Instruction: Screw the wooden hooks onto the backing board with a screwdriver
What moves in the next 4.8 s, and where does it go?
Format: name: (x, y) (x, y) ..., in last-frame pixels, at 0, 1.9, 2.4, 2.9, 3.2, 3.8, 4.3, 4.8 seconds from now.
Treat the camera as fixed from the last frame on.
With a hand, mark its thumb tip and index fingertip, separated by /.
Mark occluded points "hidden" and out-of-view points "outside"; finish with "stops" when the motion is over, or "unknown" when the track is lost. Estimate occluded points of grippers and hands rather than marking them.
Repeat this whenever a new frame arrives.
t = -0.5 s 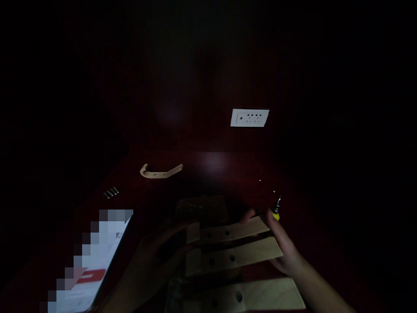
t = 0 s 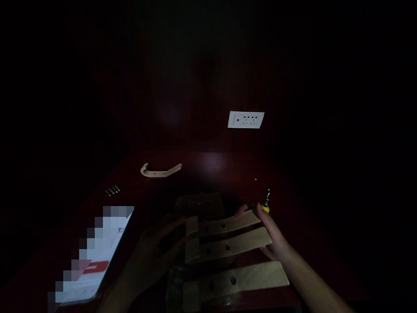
yellow and black screwdriver: (266, 208) (257, 200) stops
left hand: (184, 235)/(191, 218) (187, 241)/(191, 219) (188, 240)/(191, 218) (136, 215)/(147, 195) (102, 187)/(108, 181) (105, 195)/(109, 197) (174, 198)/(182, 182) (207, 226)/(213, 225)
right hand: (258, 204)/(239, 211) (246, 207)/(251, 220) (246, 208)/(249, 220) (246, 209)/(249, 219) (247, 213)/(251, 222) (246, 211)/(255, 223) stops

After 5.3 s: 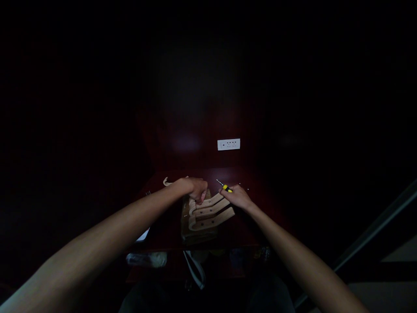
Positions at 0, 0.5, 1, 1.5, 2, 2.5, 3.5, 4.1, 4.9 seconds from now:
yellow and black screwdriver: (225, 187) (225, 187) (226, 188) (225, 187) (226, 188) (225, 188) (230, 186) (231, 180) (225, 201)
backing board with wooden hooks: (200, 216) (199, 215) (199, 216) (199, 215) (200, 216) (199, 216) (198, 215) (198, 214) (194, 209)
left hand: (198, 204)/(201, 203) (198, 202)/(201, 203) (200, 204)/(200, 201) (200, 204)/(204, 201) (200, 204)/(202, 201) (198, 190)/(197, 196) (196, 211)/(190, 187) (190, 221)/(187, 201) (175, 208)/(171, 205)
right hand: (220, 190)/(227, 199) (220, 191)/(227, 199) (220, 190)/(227, 199) (221, 191)/(227, 200) (221, 191)/(227, 199) (220, 191)/(228, 200) (222, 187)/(230, 198) (223, 181)/(223, 187) (218, 202)/(216, 201)

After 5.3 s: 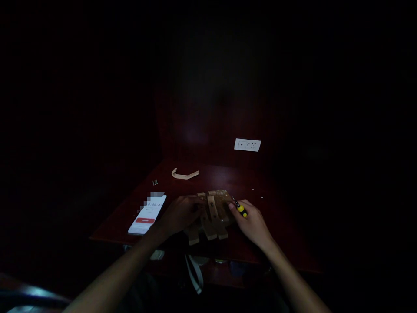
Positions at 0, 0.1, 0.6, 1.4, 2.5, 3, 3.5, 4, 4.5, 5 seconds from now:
yellow and black screwdriver: (240, 209) (237, 215) (234, 210) (220, 193) stops
left hand: (204, 209)/(211, 206) (206, 211)/(212, 206) (207, 214)/(213, 207) (196, 214)/(201, 213) (210, 210)/(212, 204) (210, 207)/(215, 202) (213, 205)/(218, 204) (214, 207)/(219, 206) (213, 206)/(216, 206) (212, 206)/(213, 209)
right hand: (232, 207)/(229, 208) (229, 210)/(224, 207) (233, 211)/(227, 207) (215, 196)/(213, 196) (216, 196)/(210, 191) (216, 197)/(210, 191) (218, 197)/(211, 192) (217, 197)/(212, 194) stops

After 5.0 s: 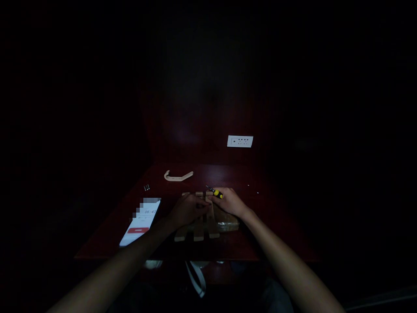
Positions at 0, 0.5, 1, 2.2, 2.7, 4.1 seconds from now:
yellow and black screwdriver: (216, 193) (217, 193) (226, 189) (215, 187) (213, 190) (211, 190)
right hand: (211, 197)/(207, 196) (211, 197)/(208, 197) (231, 191)/(228, 186) (209, 188)/(216, 191) (208, 194)/(211, 193) (214, 201)/(214, 197)

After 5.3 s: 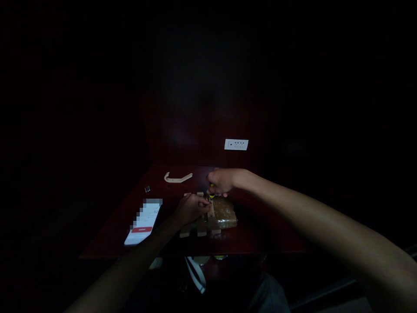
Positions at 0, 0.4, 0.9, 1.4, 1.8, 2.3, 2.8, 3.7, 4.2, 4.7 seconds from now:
right hand: (208, 194)/(217, 196) (210, 197)/(214, 194) (209, 194)/(220, 197) (215, 195)/(212, 191) (214, 196)/(215, 194) (213, 196)/(220, 197) (210, 196)/(218, 196) (208, 193)/(213, 188) stops

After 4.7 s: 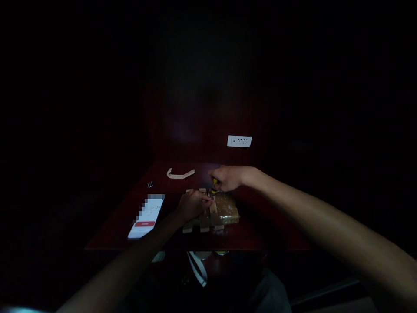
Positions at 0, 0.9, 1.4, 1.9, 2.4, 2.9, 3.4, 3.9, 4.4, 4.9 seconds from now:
right hand: (215, 190)/(213, 183) (215, 189)/(213, 182) (210, 185)/(224, 189) (211, 184)/(219, 184) (211, 188)/(220, 186) (211, 185)/(218, 183) (212, 186)/(221, 187) (211, 189)/(219, 185) (212, 186)/(219, 183) (212, 188)/(211, 182)

